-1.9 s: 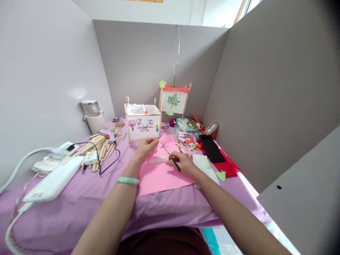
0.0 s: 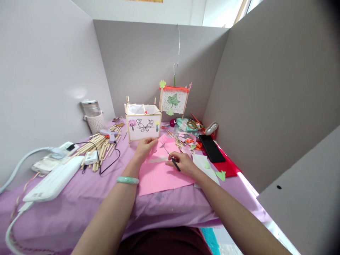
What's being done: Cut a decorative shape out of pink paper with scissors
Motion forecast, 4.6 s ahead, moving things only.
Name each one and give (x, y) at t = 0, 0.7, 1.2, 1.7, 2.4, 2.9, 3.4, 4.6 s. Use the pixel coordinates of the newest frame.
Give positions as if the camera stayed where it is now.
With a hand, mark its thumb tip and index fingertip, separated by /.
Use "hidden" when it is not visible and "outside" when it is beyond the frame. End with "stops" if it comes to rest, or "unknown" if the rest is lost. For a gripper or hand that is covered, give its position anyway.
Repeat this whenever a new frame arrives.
black-handled scissors: (171, 156) (171, 156) (171, 157) (171, 156) (171, 155) (171, 156) (199, 138) (174, 152)
small folded pink paper piece: (159, 142) (159, 144) (159, 144) (159, 145) (159, 147) (159, 147) (144, 136) hidden
left hand: (159, 141)/(158, 144) (161, 141)/(159, 144) (161, 141)/(159, 144) (161, 141)/(159, 144) (161, 142)/(161, 145) (161, 142)/(160, 145) (143, 132)/(142, 135) unknown
right hand: (166, 162)/(170, 162) (166, 163)/(169, 162) (166, 163)/(169, 162) (167, 162)/(170, 162) (167, 162)/(170, 162) (167, 163)/(170, 162) (196, 136)/(194, 140) (171, 160)/(171, 153)

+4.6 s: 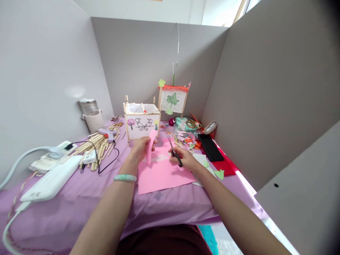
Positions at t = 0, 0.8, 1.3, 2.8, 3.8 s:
right hand: (170, 159)/(170, 152) (169, 163)/(169, 158) stops

